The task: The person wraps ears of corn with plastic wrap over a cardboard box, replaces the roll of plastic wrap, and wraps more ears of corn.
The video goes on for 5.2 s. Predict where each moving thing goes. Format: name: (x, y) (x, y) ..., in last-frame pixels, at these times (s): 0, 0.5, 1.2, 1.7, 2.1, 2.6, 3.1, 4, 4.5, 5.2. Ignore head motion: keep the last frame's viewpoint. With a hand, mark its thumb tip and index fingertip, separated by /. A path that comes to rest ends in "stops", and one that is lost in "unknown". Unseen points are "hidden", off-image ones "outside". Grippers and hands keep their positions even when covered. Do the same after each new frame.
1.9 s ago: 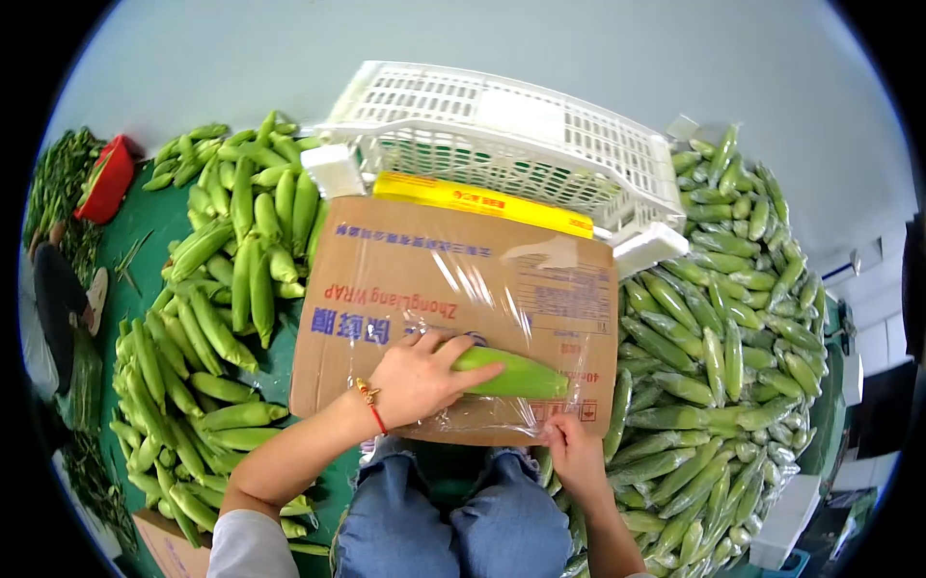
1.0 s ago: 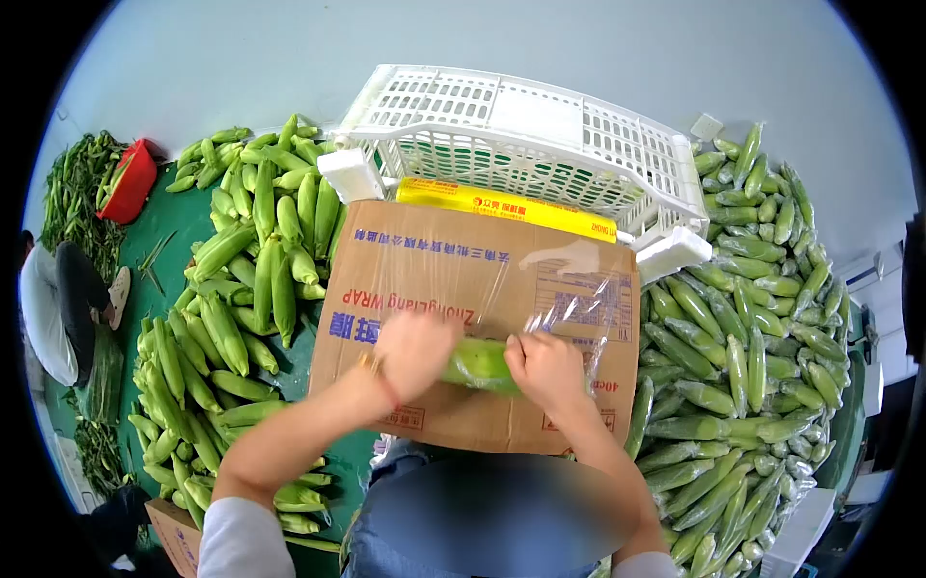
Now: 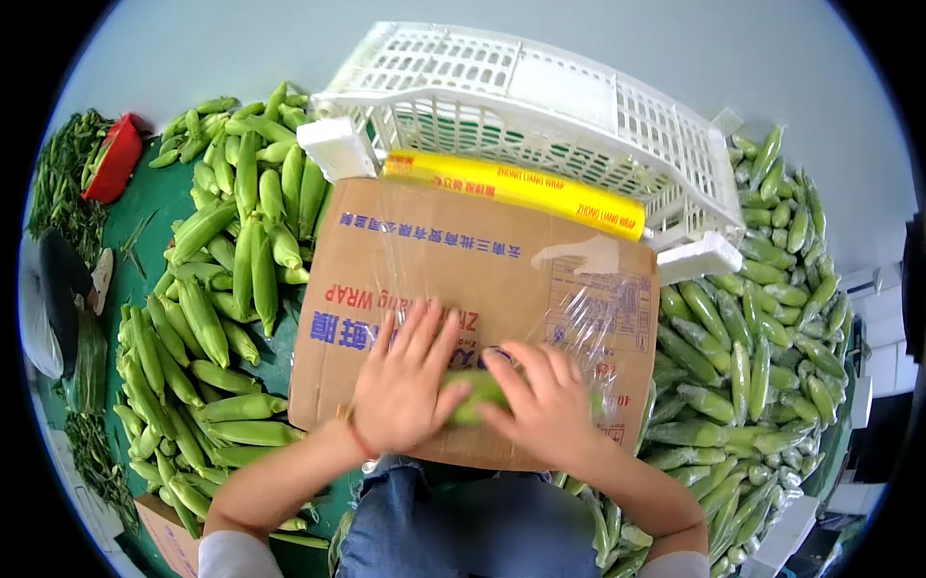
green ear of corn: (489, 396) (469, 366) (508, 407) (533, 418) (632, 425) (694, 443) hidden hidden hidden hidden
left hand: (465, 386)/(449, 317) (466, 264)/(480, 214) (492, 287)/(499, 249) (420, 342)/(443, 354) (514, 465)/(513, 420) (582, 466)/(607, 412) (398, 374)/(407, 329) (334, 445)/(339, 439) (342, 466)/(346, 457) (280, 296)/(270, 291)
right hand: (485, 414)/(495, 366) (483, 401)/(487, 346) (541, 373)/(469, 430) (609, 423)/(619, 384) (740, 386)/(734, 364) (702, 452)/(680, 429) (691, 407)/(712, 380) (611, 448)/(612, 447) (582, 461)/(580, 460) (584, 452)/(583, 455)

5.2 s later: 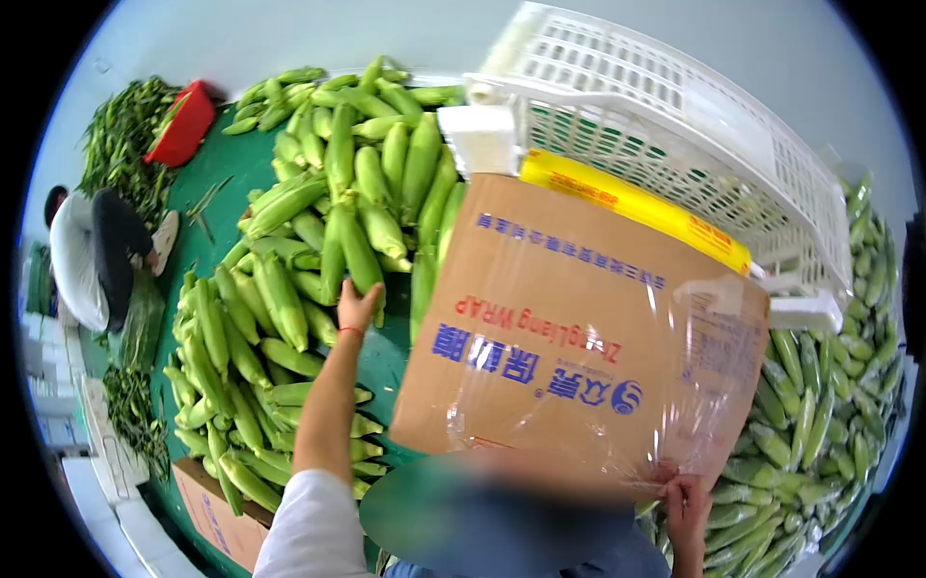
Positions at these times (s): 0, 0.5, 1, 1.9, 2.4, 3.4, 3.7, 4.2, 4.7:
green ear of corn: (360, 257) (657, 464) (657, 421) (661, 474) (641, 491) (666, 377) (603, 536) (726, 524) (681, 447)
left hand: (375, 284)/(362, 277) (546, 452)/(603, 429) (534, 463)/(551, 447) (618, 428)/(622, 376) (596, 490)/(601, 450) (613, 301)/(630, 238) (611, 307)/(623, 242) (667, 382)/(666, 302) (559, 307)/(573, 312)
right hand: (674, 487)/(672, 490) (672, 492)/(671, 489) (661, 408)/(676, 393) (634, 456)/(660, 412) (606, 490)/(631, 439) (620, 377)/(643, 325) (598, 521)/(613, 466) (691, 438)/(629, 482) (630, 471)/(665, 415)

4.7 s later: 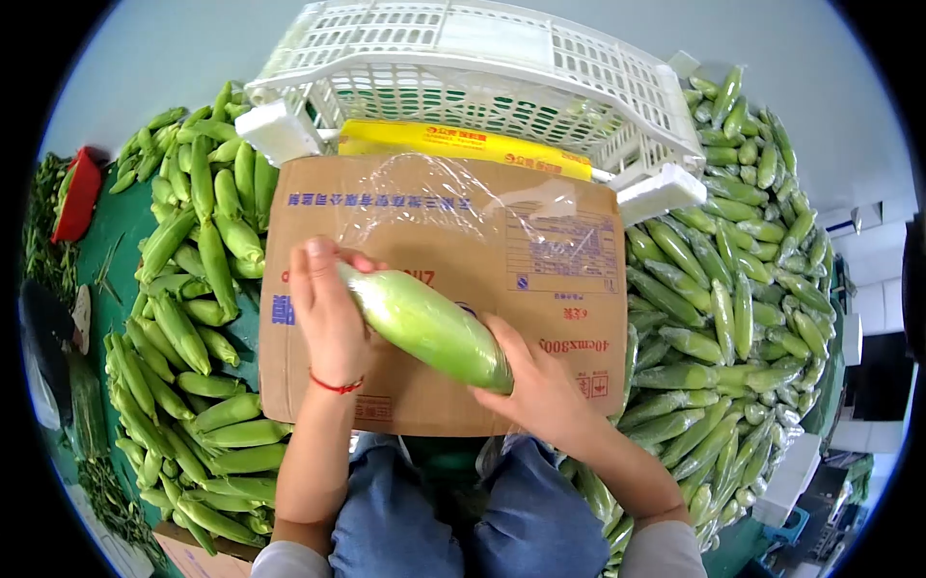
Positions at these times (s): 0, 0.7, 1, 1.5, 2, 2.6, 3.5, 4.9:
green ear of corn: (428, 327) (620, 388) (782, 406) (805, 438) (817, 457) (817, 457) (817, 457) hidden
left hand: (319, 240)/(343, 243) (484, 448)/(450, 339) (560, 435)/(587, 356) (414, 411)/(415, 371) (359, 411)/(359, 381) (380, 409)/(382, 378) (381, 412)/(376, 378) (309, 441)/(308, 428)
right hand: (475, 390)/(489, 324) (740, 349)/(700, 272) (693, 397)/(673, 367) (682, 416)/(683, 409) (542, 479)/(543, 469) (536, 479)/(534, 466) (509, 457)/(500, 455) (580, 396)/(579, 399)

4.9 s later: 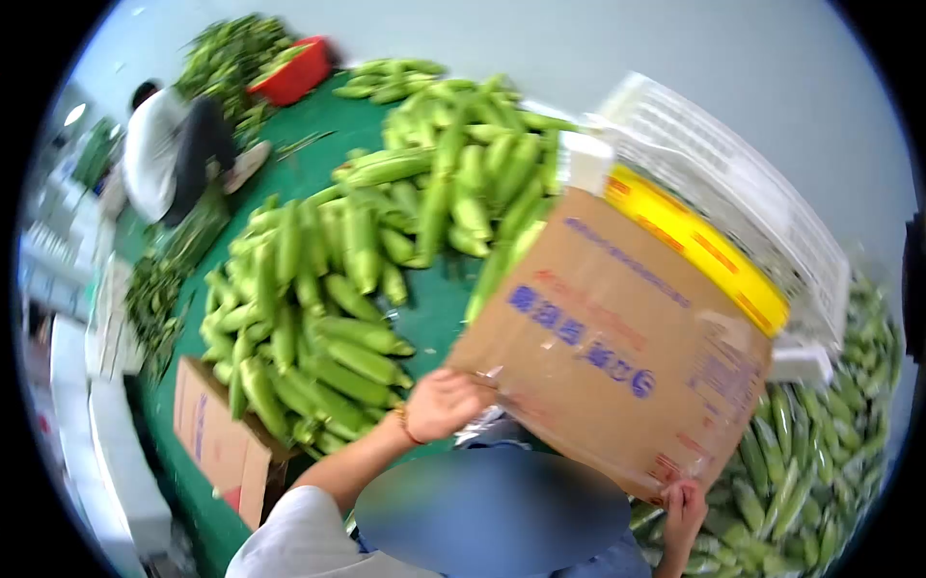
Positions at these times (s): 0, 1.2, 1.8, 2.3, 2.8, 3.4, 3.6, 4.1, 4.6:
green ear of corn: (362, 363) (548, 383) (649, 383) (645, 417) (662, 380) (615, 417) (623, 410) (640, 401) (664, 356)
left hand: (479, 407)/(491, 397) (472, 378)/(486, 337) (547, 402)/(556, 360) (621, 432)/(634, 384) (655, 354)/(643, 344) (631, 362)/(642, 338) (579, 359)/(594, 344) (651, 375)/(666, 343) (658, 345)/(675, 326)
right hand: (677, 487)/(674, 489) (664, 488)/(667, 485) (669, 390)/(684, 380) (661, 399)/(662, 413) (631, 410)/(662, 378) (606, 448)/(630, 410) (611, 446)/(635, 406) (628, 420)/(655, 388) (645, 395)/(671, 359)

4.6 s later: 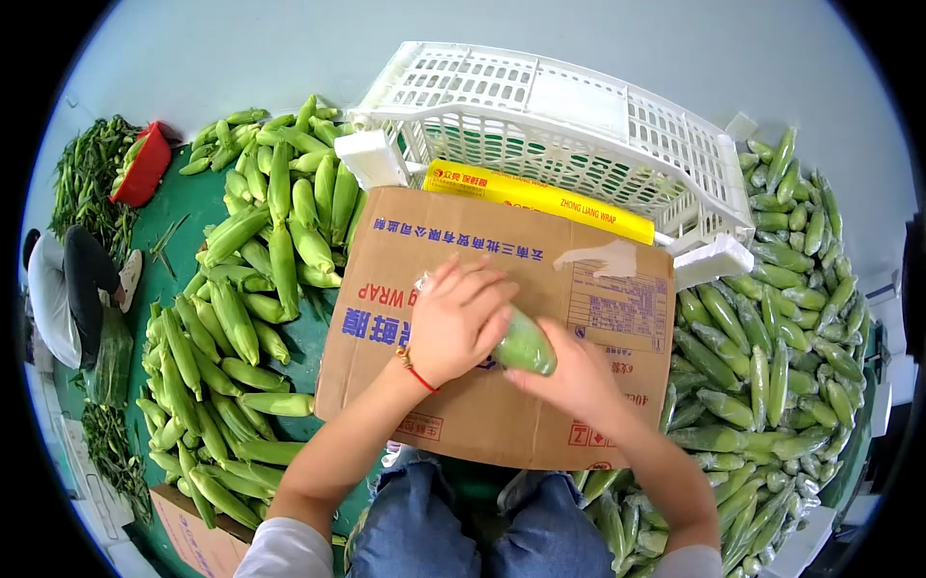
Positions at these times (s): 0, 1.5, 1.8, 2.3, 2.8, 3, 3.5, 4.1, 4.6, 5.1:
green ear of corn: (506, 332) (573, 429) (600, 416) (733, 499) hidden hidden hidden hidden hidden hidden
pair of wrapped corn ears: hidden hidden hidden (641, 479) (641, 479) (616, 465) (592, 484) (615, 496) (748, 567) hidden
left hand: (502, 319)/(513, 292) (492, 436)/(515, 427) (533, 476)/(513, 384) (560, 458)/(579, 396) (526, 444)/(553, 398) (516, 444)/(545, 402) (488, 417)/(509, 384) (500, 406)/(520, 380) (532, 428)/(541, 397) (398, 433)/(400, 405)
right hand: (515, 375)/(533, 323) (698, 321)/(653, 339) (723, 343)/(681, 343) (768, 500)/(758, 485) (649, 476)/(658, 465) (608, 464)/(632, 450) (592, 471)/(589, 449) (634, 512)/(612, 492) outside (736, 569)/(742, 570)

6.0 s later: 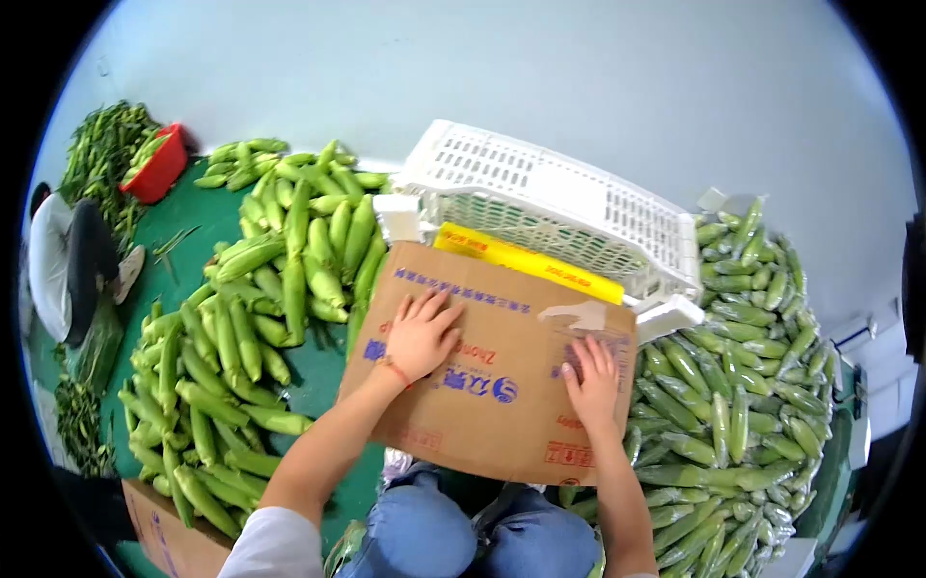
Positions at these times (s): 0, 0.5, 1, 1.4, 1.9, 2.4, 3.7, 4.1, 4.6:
white rod with red tip: hidden hidden (533, 271) (539, 273) (599, 297) (610, 302) (628, 300) (638, 304) (641, 303)
left hand: (451, 329)/(456, 308) (379, 238)/(386, 225) (397, 242)/(402, 235) (327, 229)/(333, 225) (476, 243)/(450, 240) (464, 197)/(460, 194) (430, 213)/(439, 217) (436, 212)/(443, 216) (436, 206)/(443, 206)
right hand: (567, 368)/(578, 344) (587, 281)/(592, 265) (691, 332)/(686, 329) (668, 312)/(655, 310) (700, 325)/(689, 321) (699, 340)/(688, 337) (688, 317)/(675, 316) (710, 319)/(697, 314) (677, 303)/(664, 297)

